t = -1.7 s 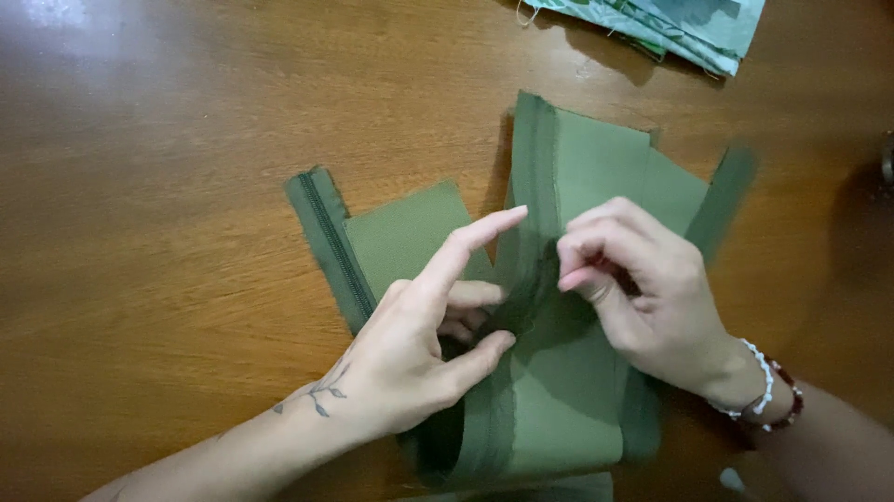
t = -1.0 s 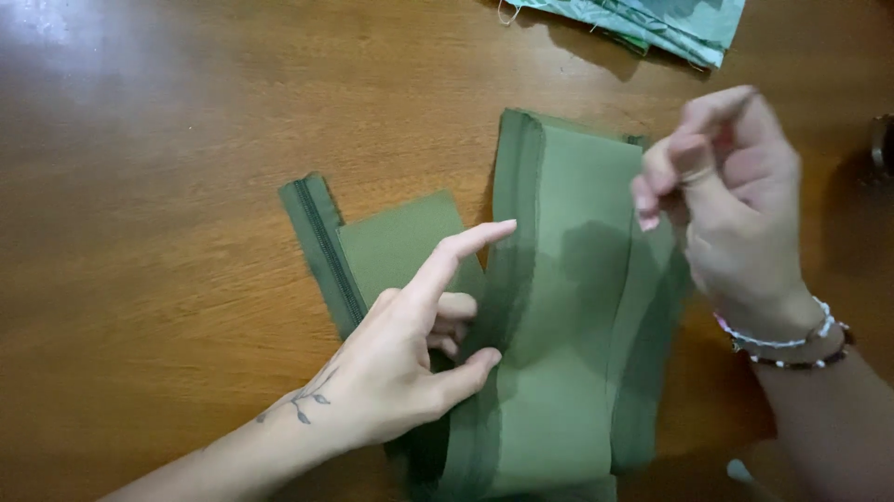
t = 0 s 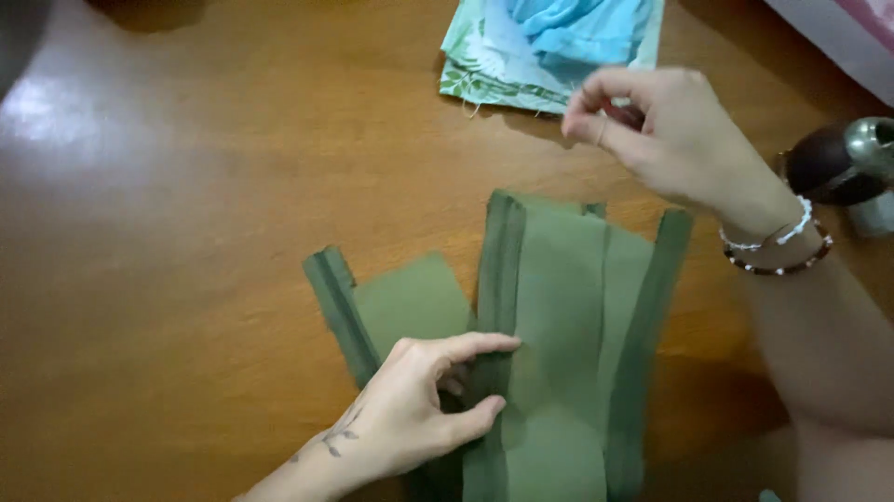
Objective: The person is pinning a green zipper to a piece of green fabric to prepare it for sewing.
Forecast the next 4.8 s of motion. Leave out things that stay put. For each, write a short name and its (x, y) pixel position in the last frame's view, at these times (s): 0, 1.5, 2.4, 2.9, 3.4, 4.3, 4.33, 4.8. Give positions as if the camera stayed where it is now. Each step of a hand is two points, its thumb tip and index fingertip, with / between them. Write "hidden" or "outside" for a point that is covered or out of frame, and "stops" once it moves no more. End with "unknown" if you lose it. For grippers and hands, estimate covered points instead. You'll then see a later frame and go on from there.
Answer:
green fabric with zipper: (545, 356) (533, 329) (504, 295) (509, 264) (505, 286) stops
red-handled seam ripper: (615, 112) (384, 125) (488, 234) (548, 297) (545, 308) (539, 330) (539, 330) (537, 342)
left hand: (501, 402)/(522, 351) (502, 423)/(519, 364) (488, 356)/(482, 287) (487, 349)/(474, 263) (485, 347)/(479, 284) (487, 356)/(480, 281) stops
right hand: (564, 127)/(569, 144) (356, 146)/(341, 139) (541, 276)/(514, 297) (508, 332)/(511, 307) (544, 278)/(533, 278) (515, 335)/(517, 329) (514, 335)/(516, 330) (520, 352)/(518, 347)

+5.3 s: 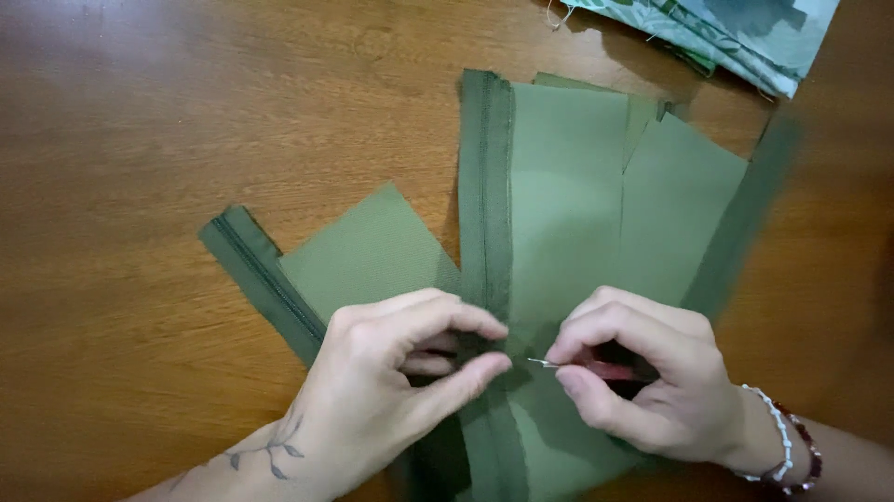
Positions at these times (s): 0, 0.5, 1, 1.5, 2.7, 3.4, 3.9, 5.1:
green fabric with zipper: (545, 286) (551, 287) (555, 292) (555, 292) (560, 332) (556, 310) (549, 305) (549, 302)
red-handled seam ripper: (594, 370) (595, 355) (582, 337) (599, 342) (613, 283) (598, 336) (588, 370) (581, 365)
left hand: (504, 366)/(499, 341) (474, 343)/(468, 356) (453, 293)/(465, 270) (461, 302)/(482, 297) (527, 388)/(499, 243) (516, 371)/(533, 325) (511, 368)/(530, 314) (508, 363)/(529, 316)
right hand: (559, 366)/(559, 360) (559, 348)/(559, 345) (569, 331)/(562, 329) (560, 341)/(552, 323) (554, 287)/(560, 296) (675, 287)/(625, 268) (554, 368)/(556, 360) (549, 366)/(548, 358)

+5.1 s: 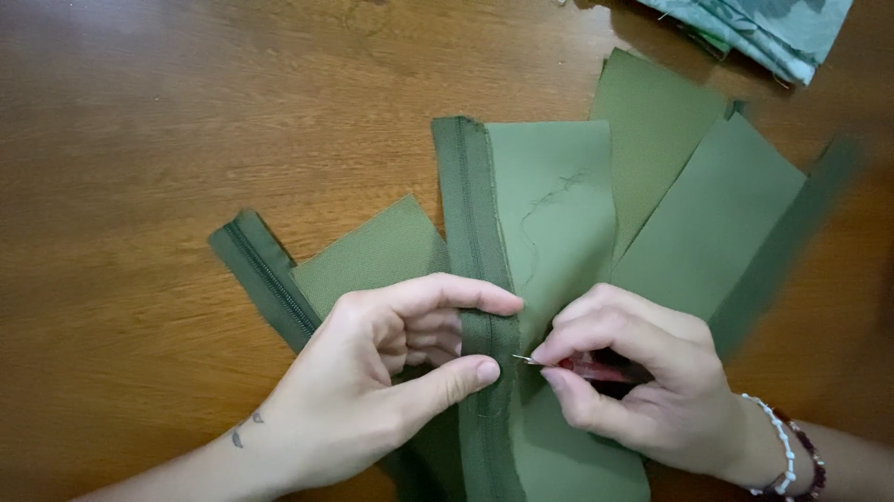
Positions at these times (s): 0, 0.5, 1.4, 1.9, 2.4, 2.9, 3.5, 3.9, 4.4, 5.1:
green fabric with zipper: (545, 300) (545, 301) (538, 299) (543, 314) (547, 333) (545, 355) (552, 357) (566, 356) (566, 365) (549, 347)
red-handled seam ripper: (577, 367) (577, 360) (566, 360) (612, 341) (601, 317) (614, 316) (861, 158) (629, 180) outside (644, 296)
left hand: (500, 366)/(524, 316) (499, 363)/(523, 316) (500, 363)/(520, 314) (496, 369)/(515, 265) (504, 378)/(520, 268) (508, 395)/(533, 277) (489, 415)/(547, 314) (507, 416)/(553, 335) (519, 430)/(537, 374) (478, 356)/(518, 317)
right hand: (544, 367)/(543, 360) (547, 362)/(544, 353) (540, 371)/(533, 354) (561, 374)/(557, 280) (585, 312)/(566, 330) (572, 334)/(573, 338) (778, 149)/(760, 184) (576, 205)/(572, 228) outside (645, 324)/(591, 330)

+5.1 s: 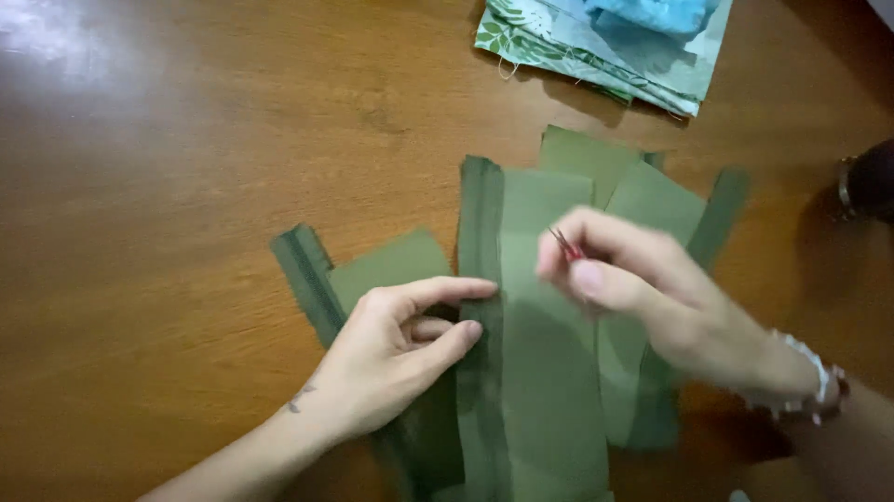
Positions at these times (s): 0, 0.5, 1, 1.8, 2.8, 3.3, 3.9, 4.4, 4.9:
green fabric with zipper: (531, 328) (531, 286) (529, 268) (531, 270) (532, 268) (531, 269) stops
red-handled seam ripper: (574, 254) (555, 317) (554, 343) (554, 346) (553, 344) (553, 343) (554, 351) (557, 400) (558, 352)
left hand: (473, 330)/(501, 300) (480, 348)/(512, 311) (492, 357)/(502, 285) (489, 354)/(502, 282) (494, 354)/(502, 284) (493, 354)/(505, 283) (493, 357)/(502, 282) (485, 346)/(497, 268) (487, 346)/(495, 263)
right hand: (575, 269)/(546, 287) (558, 325)/(548, 319) (536, 348)/(539, 341) (526, 346)/(525, 337) (525, 345)/(524, 335) (523, 343)/(522, 335) (520, 355)/(528, 348) (514, 404)/(535, 402) (524, 349)/(530, 345)

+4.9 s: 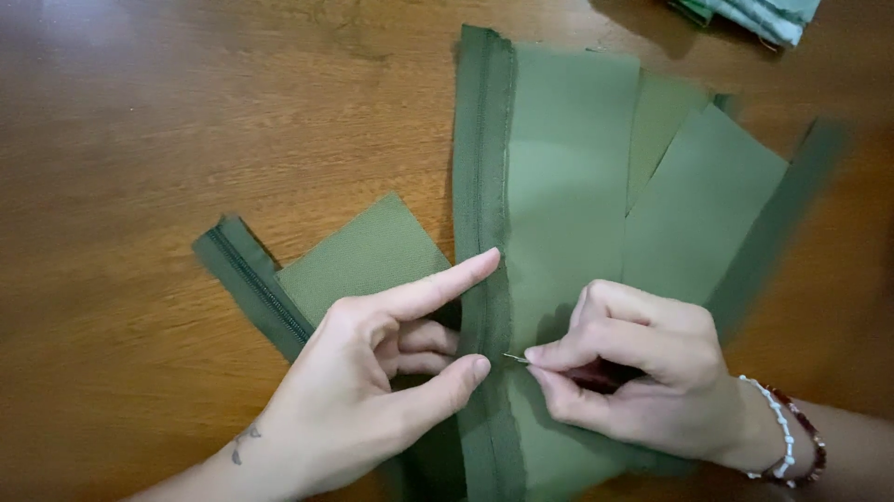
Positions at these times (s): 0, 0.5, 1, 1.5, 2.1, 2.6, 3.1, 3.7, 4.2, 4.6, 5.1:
red-handled seam ripper: (576, 372) (573, 371) (573, 370) (572, 371) (569, 369) (573, 426) (579, 396) (575, 389) (574, 388) (572, 396) (569, 396)
left hand: (483, 367)/(499, 253) (485, 365)/(501, 251) (485, 364)/(502, 249) (484, 363)/(502, 249) (485, 362)/(502, 248) (479, 358)/(497, 248) (491, 371)/(513, 313) (489, 369)/(485, 322) (488, 366)/(482, 321) (491, 374)/(482, 325) (494, 375)/(478, 334)
right hand: (530, 363)/(539, 362) (528, 362)/(541, 363) (527, 361)/(535, 359) (528, 363)/(536, 358) (525, 361)/(529, 354) (517, 427)/(563, 429) (528, 386)/(543, 391) (528, 376)/(544, 384) (522, 377)/(541, 382) (519, 388)/(546, 395) (518, 390)/(536, 391)

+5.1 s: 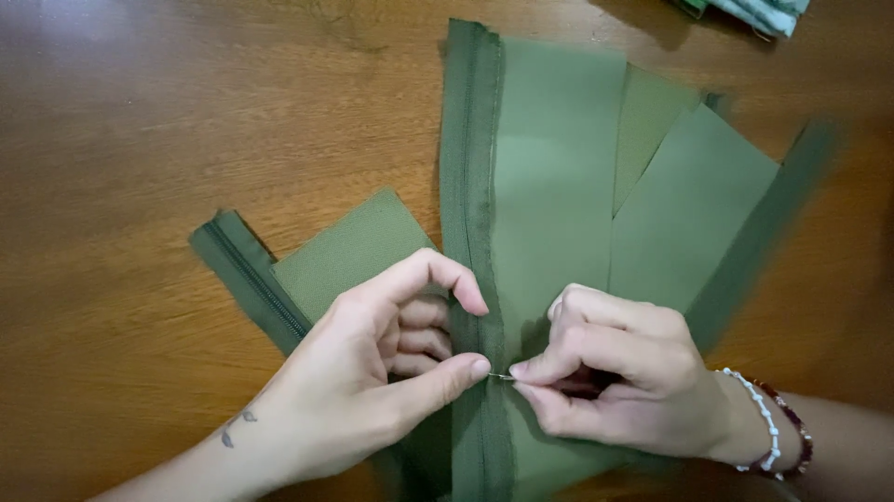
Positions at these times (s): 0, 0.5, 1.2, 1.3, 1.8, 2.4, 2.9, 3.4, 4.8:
red-handled seam ripper: (564, 385) (578, 455) (574, 380) (573, 380) (570, 380) (575, 476) (573, 388) stops
left hand: (490, 365)/(474, 324) (475, 344)/(483, 332) (486, 385)/(514, 312) (487, 385)/(515, 311) (488, 387)/(516, 309) (485, 374)/(509, 293) (481, 373)/(516, 291) stops
right hand: (514, 380)/(531, 380) (518, 463)/(558, 464) (521, 375)/(539, 379) (523, 375)/(537, 379) (517, 377)/(536, 382) (524, 493)/(538, 492) (517, 386)/(538, 391) (519, 378)/(540, 390) (517, 376)/(539, 382)

